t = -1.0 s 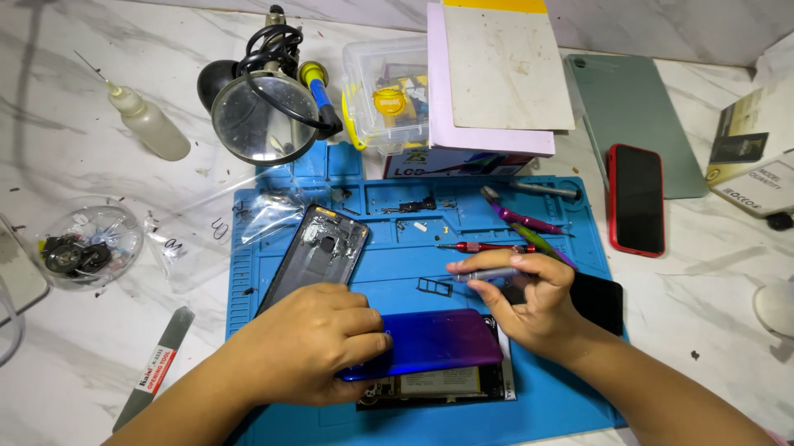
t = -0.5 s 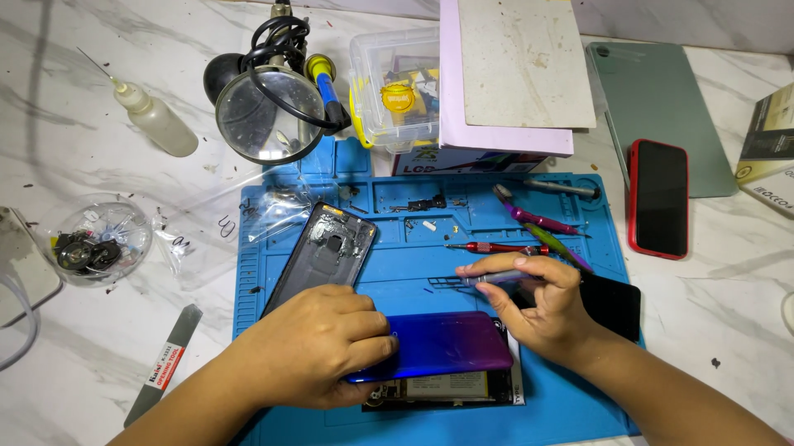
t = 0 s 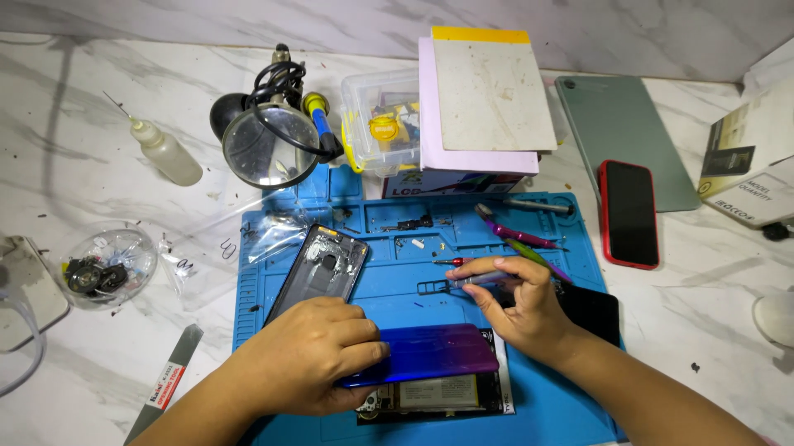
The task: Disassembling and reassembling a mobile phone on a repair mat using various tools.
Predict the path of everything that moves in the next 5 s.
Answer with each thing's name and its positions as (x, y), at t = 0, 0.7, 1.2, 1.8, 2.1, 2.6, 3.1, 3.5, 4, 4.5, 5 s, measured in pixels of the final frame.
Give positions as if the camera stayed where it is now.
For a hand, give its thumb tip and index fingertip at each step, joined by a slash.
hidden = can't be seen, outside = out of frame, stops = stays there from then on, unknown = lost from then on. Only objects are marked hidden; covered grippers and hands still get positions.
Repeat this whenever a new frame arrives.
silver precision screwdriver: (481, 279) (493, 277) (485, 280) (480, 281) (485, 278) (469, 295) stops
left hand: (380, 383)/(377, 356) (383, 377)/(382, 351) (378, 378)/(382, 348) (377, 380)/(379, 349) (378, 378)/(382, 347) (378, 376)/(411, 346) (380, 375)/(405, 346) (377, 375)/(403, 345) (374, 371)/(394, 347) (373, 372)/(392, 348) (373, 366)/(385, 347)
right hand: (465, 295)/(493, 266) (475, 296)/(514, 259) (469, 297)/(493, 255) (462, 300)/(496, 259) (468, 297)/(503, 252) (462, 308)/(493, 273) (459, 307)/(489, 272) (459, 310)/(489, 274) (456, 305)/(486, 273) stops

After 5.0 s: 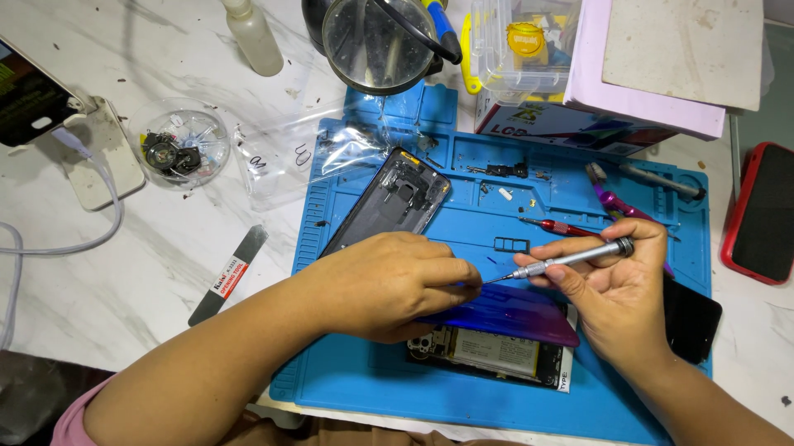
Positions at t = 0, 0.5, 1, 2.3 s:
silver precision screwdriver: (566, 260) (584, 246) (566, 265) (578, 278)
left hand: (446, 314)/(462, 298) (442, 330)/(470, 303) (445, 329)/(482, 299) (450, 324)/(488, 303)
right hand: (556, 269)/(605, 247) (559, 259)/(621, 228) (556, 280)/(601, 248) (556, 291)/(615, 269)

